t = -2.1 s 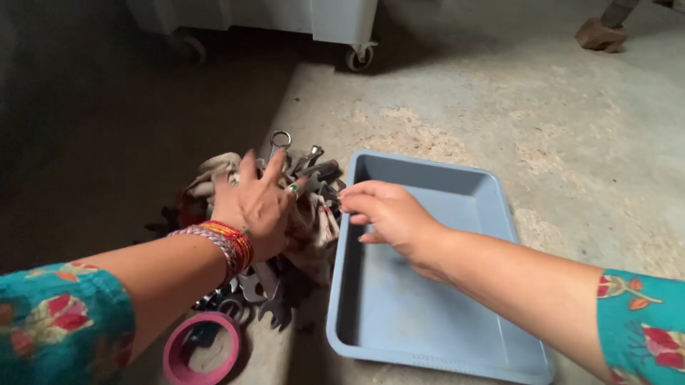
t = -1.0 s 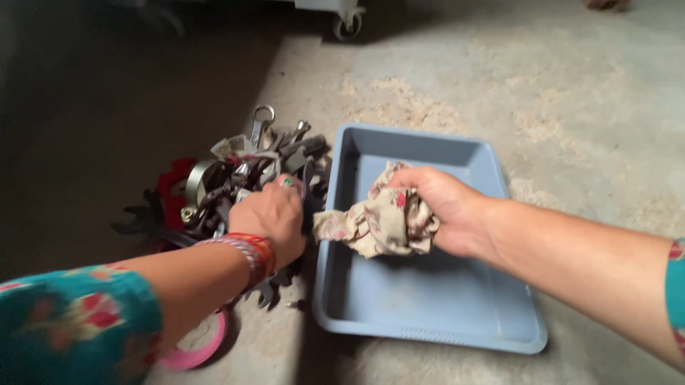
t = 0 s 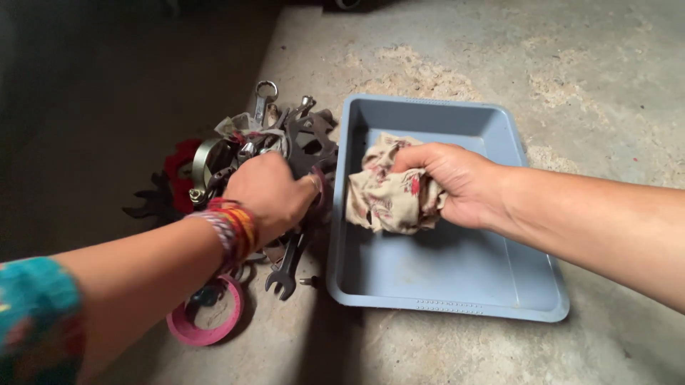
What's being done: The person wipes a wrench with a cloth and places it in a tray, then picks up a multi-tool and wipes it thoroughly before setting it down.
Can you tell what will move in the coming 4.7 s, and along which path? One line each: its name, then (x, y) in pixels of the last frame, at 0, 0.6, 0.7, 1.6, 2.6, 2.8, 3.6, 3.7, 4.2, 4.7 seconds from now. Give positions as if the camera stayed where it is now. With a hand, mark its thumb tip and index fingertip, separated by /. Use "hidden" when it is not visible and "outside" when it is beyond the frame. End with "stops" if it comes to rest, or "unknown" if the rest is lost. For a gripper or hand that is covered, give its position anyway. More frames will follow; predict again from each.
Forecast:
beige floral cloth: (390, 192) (399, 200) (400, 195) (463, 138) (386, 158) (438, 132) (423, 139) (391, 144) (386, 136) (383, 138)
flat dark multi-size wrench: (308, 144) (336, 230) (401, 188) (420, 171) (415, 182) (409, 175) (442, 182) (424, 184) (422, 184) (416, 180)
left hand: (313, 185)/(282, 186) (420, 167)/(418, 190) (419, 180)/(416, 192) (451, 158)/(453, 127) (383, 154)/(377, 139) (452, 173)/(447, 156) (433, 171)/(427, 156) (398, 174)/(393, 161) (395, 165)/(395, 152) (385, 166)/(382, 155)
right hand: (391, 171)/(378, 164) (403, 173)/(389, 164) (433, 181)/(425, 140) (440, 210)/(463, 184) (456, 236)/(468, 185) (444, 234)/(460, 179) (461, 228)/(472, 194) (468, 238)/(475, 203) (461, 238)/(470, 200) (459, 234)/(469, 187)

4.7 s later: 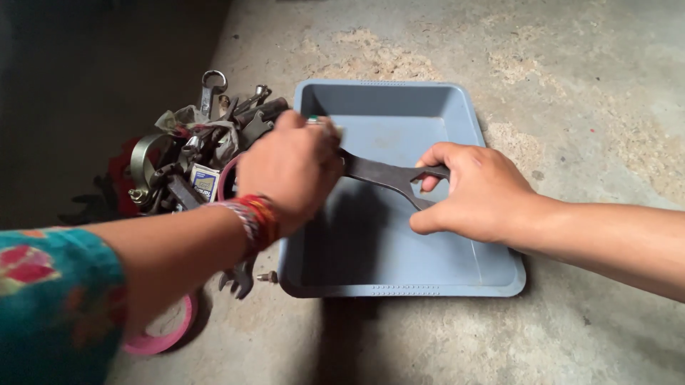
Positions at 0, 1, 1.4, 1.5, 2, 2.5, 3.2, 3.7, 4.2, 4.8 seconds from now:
beige floral cloth: (332, 130) (339, 147) (397, 173) (384, 147) (412, 165) (361, 181) (349, 167) (332, 193) (331, 172) (382, 177)
flat dark multi-size wrench: (369, 171) (366, 179) (370, 180) (395, 182) (375, 177) (396, 186) (394, 186) (403, 178) (408, 180) (419, 181)
left hand: (336, 159)/(333, 149) (329, 176)/(342, 159) (391, 182)/(397, 161) (370, 181)/(377, 164) (404, 190)/(408, 163) (338, 185)/(363, 162) (357, 179)/(348, 159) (357, 173)/(347, 180) (338, 128)/(327, 130) (355, 208)/(393, 147)
right hand: (415, 223)/(423, 175) (416, 227)/(417, 169) (413, 228)/(418, 176) (418, 225)/(425, 176) (416, 225)/(426, 178) (458, 229)/(451, 208) (415, 208)/(412, 196) (421, 198)/(448, 186) (417, 207)/(448, 202) (439, 203)/(471, 196)

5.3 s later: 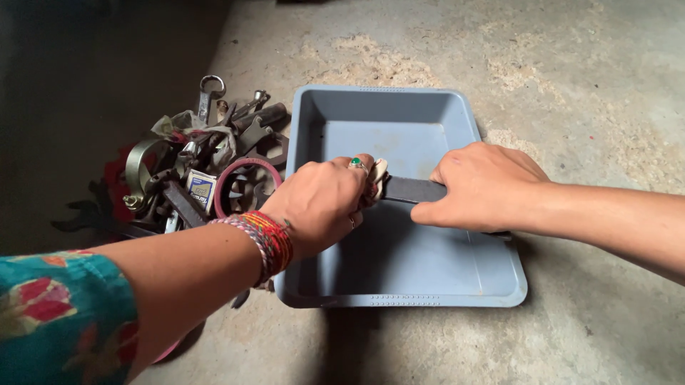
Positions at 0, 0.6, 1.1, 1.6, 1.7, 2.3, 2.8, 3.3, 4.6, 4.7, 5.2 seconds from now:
beige floral cloth: (374, 182) (352, 191) (340, 202) (346, 211) (346, 211) (352, 172) (350, 174) (357, 186) (339, 218) (339, 218) (353, 201)
flat dark multi-size wrench: (412, 190) (415, 199) (414, 191) (417, 193) (417, 194) (417, 197) (417, 203) (418, 211) (414, 195) (414, 195) (418, 190)
left hand: (352, 211)/(360, 180) (341, 212)/(343, 190) (348, 186)/(355, 182) (357, 192)/(352, 200) (357, 191)/(355, 199) (354, 177)/(349, 168) (337, 193)/(341, 180) (328, 193)/(341, 188) (361, 175)/(352, 190) (357, 173)/(351, 194) (341, 148)/(328, 168)
right hand: (425, 213)/(461, 212) (440, 222)/(457, 210) (429, 212)/(457, 200) (437, 218)/(450, 201) (438, 216)/(451, 203) (433, 223)/(470, 224) (432, 230)/(449, 219) (444, 232)/(454, 212) (433, 218)/(443, 203) (431, 218)/(441, 203) (431, 214)/(462, 213)

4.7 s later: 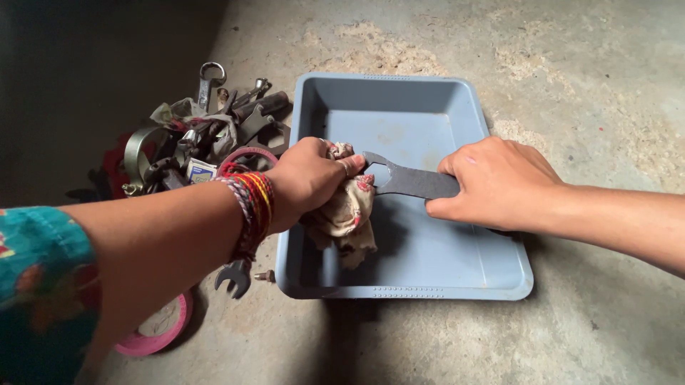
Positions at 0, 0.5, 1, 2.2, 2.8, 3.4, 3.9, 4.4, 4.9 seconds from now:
beige floral cloth: (345, 205) (359, 189) (373, 176) (370, 162) (371, 176) (359, 154) (392, 145) (374, 141) (338, 146)
flat dark multi-size wrench: (422, 183) (426, 178) (433, 181) (433, 190) (431, 186) (434, 175) (431, 174) (421, 179) (412, 183)
left hand: (364, 159)/(357, 181) (348, 134)/(334, 155) (372, 165)/(370, 148) (359, 162)/(360, 152) (350, 183)/(354, 171) (352, 157)/(333, 148) (417, 163)/(375, 138) (399, 164)/(365, 142) (348, 155)/(320, 134)
right hand: (439, 206)/(449, 192) (439, 202)/(470, 202) (445, 207)/(467, 199) (444, 214)/(464, 205) (456, 207)/(461, 185) (449, 197)/(454, 182) (426, 197)/(422, 174) (429, 202)/(426, 164) (422, 206)/(422, 175)

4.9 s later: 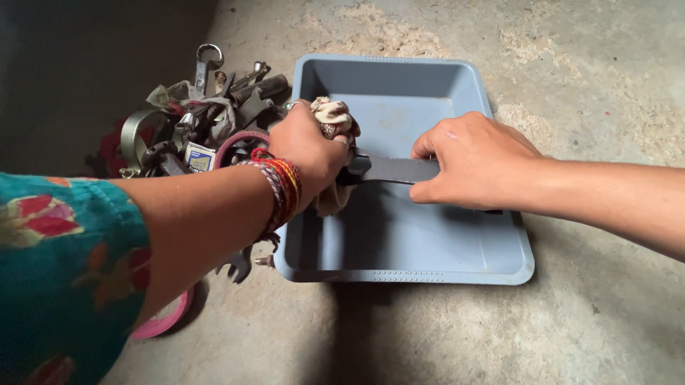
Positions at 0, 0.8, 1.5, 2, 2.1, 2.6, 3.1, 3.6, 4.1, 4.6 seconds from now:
beige floral cloth: (335, 134) (397, 156) (365, 131) (390, 152) (385, 148) (345, 140) (383, 167) (366, 158) (336, 155) (306, 147)
flat dark multi-size wrench: (409, 170) (431, 170) (416, 178) (428, 176) (423, 176) (416, 173) (426, 174) (420, 170) (405, 155) (392, 157)
left hand: (345, 142)/(317, 122) (404, 186)/(392, 145) (378, 140)/(362, 115) (400, 154)/(363, 127) (388, 147)/(354, 127) (345, 130)/(318, 118) (413, 194)/(401, 137) (398, 172)/(384, 161) (374, 143)/(361, 141) (335, 93)/(321, 114)
right hand: (418, 193)/(419, 162) (423, 196)/(424, 163) (430, 200)/(430, 162) (431, 197)/(430, 162) (424, 200)/(426, 164) (428, 197)/(435, 168) (434, 195)/(434, 163) (431, 183)/(439, 162) (455, 170)/(424, 131) (434, 159)/(429, 171)

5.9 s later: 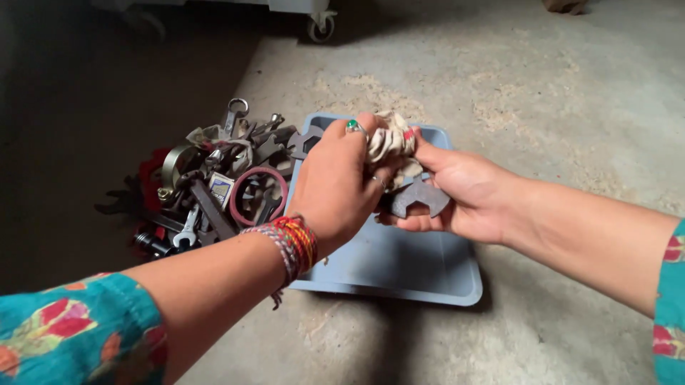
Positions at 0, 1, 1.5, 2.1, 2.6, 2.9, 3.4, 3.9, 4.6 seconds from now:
beige floral cloth: (392, 144) (354, 158) (389, 158) (378, 155) (401, 169) (352, 165) (337, 149) (396, 162) (390, 166)
flat dark multi-size wrench: (398, 187) (386, 197) (397, 202) (393, 196) (414, 202) (385, 191) (382, 180) (415, 189) (412, 203)
left hand: (393, 167)/(384, 136) (351, 174)/(343, 143) (385, 177)/(375, 146) (371, 180)/(360, 144) (393, 191)/(382, 155) (348, 185)/(332, 158) (333, 166)/(322, 134) (400, 177)/(381, 150) (403, 178)/(382, 161)
right hand: (408, 132)/(380, 168) (427, 149)/(407, 198) (432, 139)/(409, 190) (432, 150)/(406, 186) (429, 163)/(412, 181) (419, 170)/(412, 197) (425, 182)/(414, 188) (422, 165)/(409, 177) (414, 136)/(402, 175)

